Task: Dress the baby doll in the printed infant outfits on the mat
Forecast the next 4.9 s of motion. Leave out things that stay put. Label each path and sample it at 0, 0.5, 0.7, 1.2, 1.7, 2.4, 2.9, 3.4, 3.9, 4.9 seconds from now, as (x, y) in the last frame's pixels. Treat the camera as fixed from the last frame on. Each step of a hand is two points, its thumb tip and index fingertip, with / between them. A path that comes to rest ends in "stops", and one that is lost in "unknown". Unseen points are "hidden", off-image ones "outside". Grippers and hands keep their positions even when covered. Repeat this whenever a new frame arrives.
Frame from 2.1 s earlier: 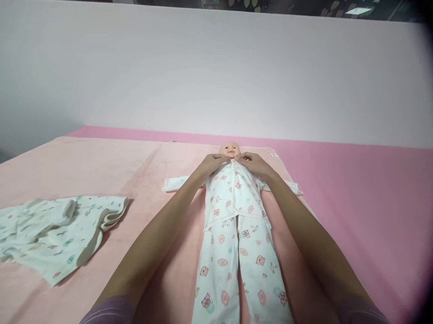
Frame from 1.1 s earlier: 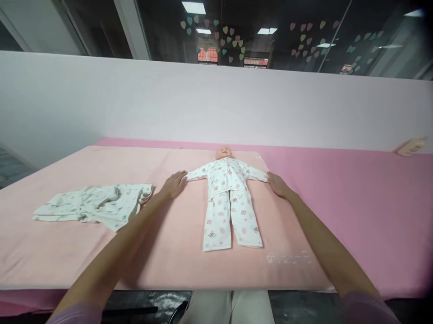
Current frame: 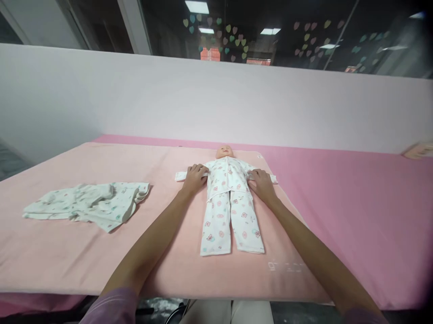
left hand: (204, 176)/(208, 173) (204, 177)/(208, 172) (207, 192)/(205, 186) (209, 197)/(208, 197) (208, 227)/(203, 230) (221, 269)/(222, 260) (234, 249)/(238, 250) (227, 176)/(222, 179) (229, 171)/(225, 176) (230, 170)/(225, 174)
right hand: (250, 181)/(248, 174) (252, 179)/(248, 176) (254, 196)/(252, 193) (250, 197)/(250, 204) (259, 220)/(259, 223) (254, 257)/(252, 254) (267, 251)/(266, 251) (246, 188)/(248, 191) (230, 173)/(232, 177) (231, 171)/(234, 176)

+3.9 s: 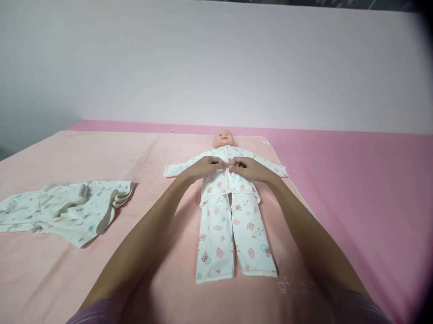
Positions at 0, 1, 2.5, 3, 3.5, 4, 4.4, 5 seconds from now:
left hand: (229, 167)/(223, 172) (230, 165)/(224, 170) (226, 153)/(221, 160) (227, 153)/(223, 159) (226, 146)/(222, 150) (224, 148)/(218, 152) (224, 149)/(215, 152) (228, 147)/(219, 152)
right hand: (230, 169)/(232, 173) (231, 167)/(235, 172) (227, 156)/(231, 158) (231, 156)/(232, 157) (227, 145)/(230, 148) stops

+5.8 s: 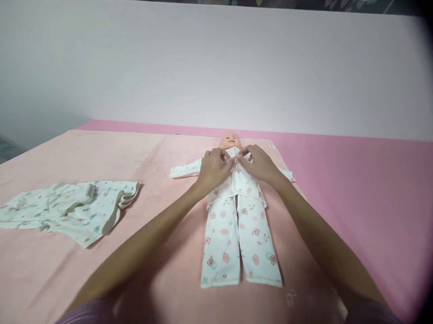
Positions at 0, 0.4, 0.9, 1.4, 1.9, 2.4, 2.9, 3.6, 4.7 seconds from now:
white baby shirt with pink print: (235, 176) (241, 181) (199, 189) (194, 199) stops
white baby pants with pink print: (239, 238) (239, 238) (239, 238) (241, 233) (243, 254) (245, 275) (247, 298) outside hidden
left hand: (232, 160)/(227, 162) (232, 193)/(226, 195) (181, 187)/(177, 191) (233, 174)/(223, 172) (230, 211)/(221, 192) (229, 242)/(219, 213) (230, 276)/(218, 236) (230, 308)/(220, 293) unknown
right hand: (240, 159)/(241, 159) (245, 192)/(247, 192) (289, 187)/(290, 184) (239, 171)/(249, 170) (249, 216)/(252, 192) (254, 248)/(256, 213) (258, 276)/(258, 236) (275, 299)/(283, 309) unknown

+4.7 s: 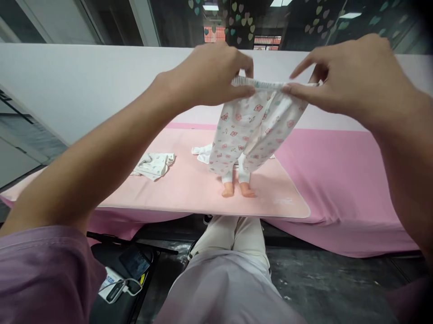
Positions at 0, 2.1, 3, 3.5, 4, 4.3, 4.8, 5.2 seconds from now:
baby doll with white body: (235, 176) (235, 176) (230, 151) (232, 148) (238, 146) (235, 148) stops
white baby shirt with pink print: (204, 153) (204, 153) (216, 160) (217, 158) (224, 158) (222, 157) (215, 156) (215, 156)
white baby pants with pink print: (254, 124) (118, 195) stops
left hand: (256, 92)/(247, 78) (102, 175)/(87, 180) (220, 149)/(218, 144) (214, 147)/(216, 147) (209, 145)/(213, 148) (209, 143)/(206, 136) (241, 144)/(241, 140) (248, 149)/(249, 145)
right hand: (286, 89)/(297, 77) (240, 160)/(241, 166) (221, 150)/(221, 146) (220, 149)/(221, 144) (234, 140)/(236, 135) (227, 143)/(228, 137) (249, 147)/(248, 145) (251, 149)/(248, 148)

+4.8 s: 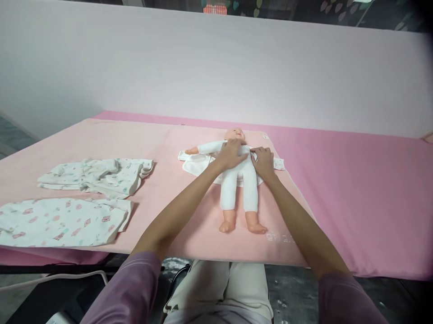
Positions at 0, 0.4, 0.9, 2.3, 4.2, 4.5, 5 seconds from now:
baby doll with white body: (237, 167) (237, 161) (234, 164) (231, 163) (352, 177) stops
white baby shirt with pink print: (208, 164) (209, 164) (209, 166) (233, 167) (233, 167) (233, 167) (230, 165)
left hand: (243, 152)/(243, 146) (252, 157)/(252, 151) (248, 156)/(245, 146) (207, 156)/(201, 153) (219, 178)/(215, 177) (195, 173)/(185, 179) (192, 168)/(187, 171)
right hand: (254, 155)/(251, 151) (255, 157)/(252, 155) (261, 159)/(257, 153) (256, 152)/(259, 148) (303, 175)/(303, 174) (264, 176)/(272, 181) (264, 174)/(270, 176)

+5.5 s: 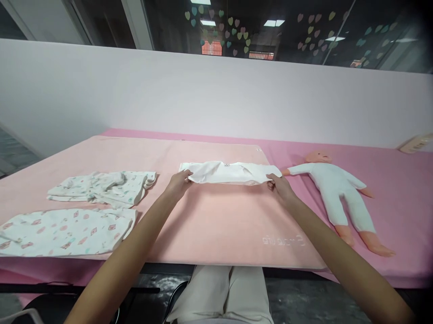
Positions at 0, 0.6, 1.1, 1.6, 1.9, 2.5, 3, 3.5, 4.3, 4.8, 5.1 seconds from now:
white baby shirt with pink print: (229, 174) (227, 218) (227, 216) (231, 210) (232, 211) (231, 206) (231, 207) (231, 207) (232, 208) stops
left hand: (194, 174)/(192, 169) (191, 213)/(199, 200) (185, 186)/(183, 183) (201, 182)/(206, 176) (219, 188)/(223, 185) (223, 189)/(222, 177) (218, 189)/(218, 184) (219, 191)/(221, 184) (225, 196)/(223, 186) (221, 224)/(222, 203) (215, 235)/(221, 214)
right hand: (264, 176)/(270, 176) (265, 221)/(257, 210) (271, 185)/(273, 182) (261, 191)/(257, 188) (238, 191)/(237, 189) (219, 220)/(228, 222) (218, 221)/(226, 222) (217, 225)/(226, 225) (228, 233)/(232, 240) (239, 239)/(238, 240) (244, 233)/(242, 234)

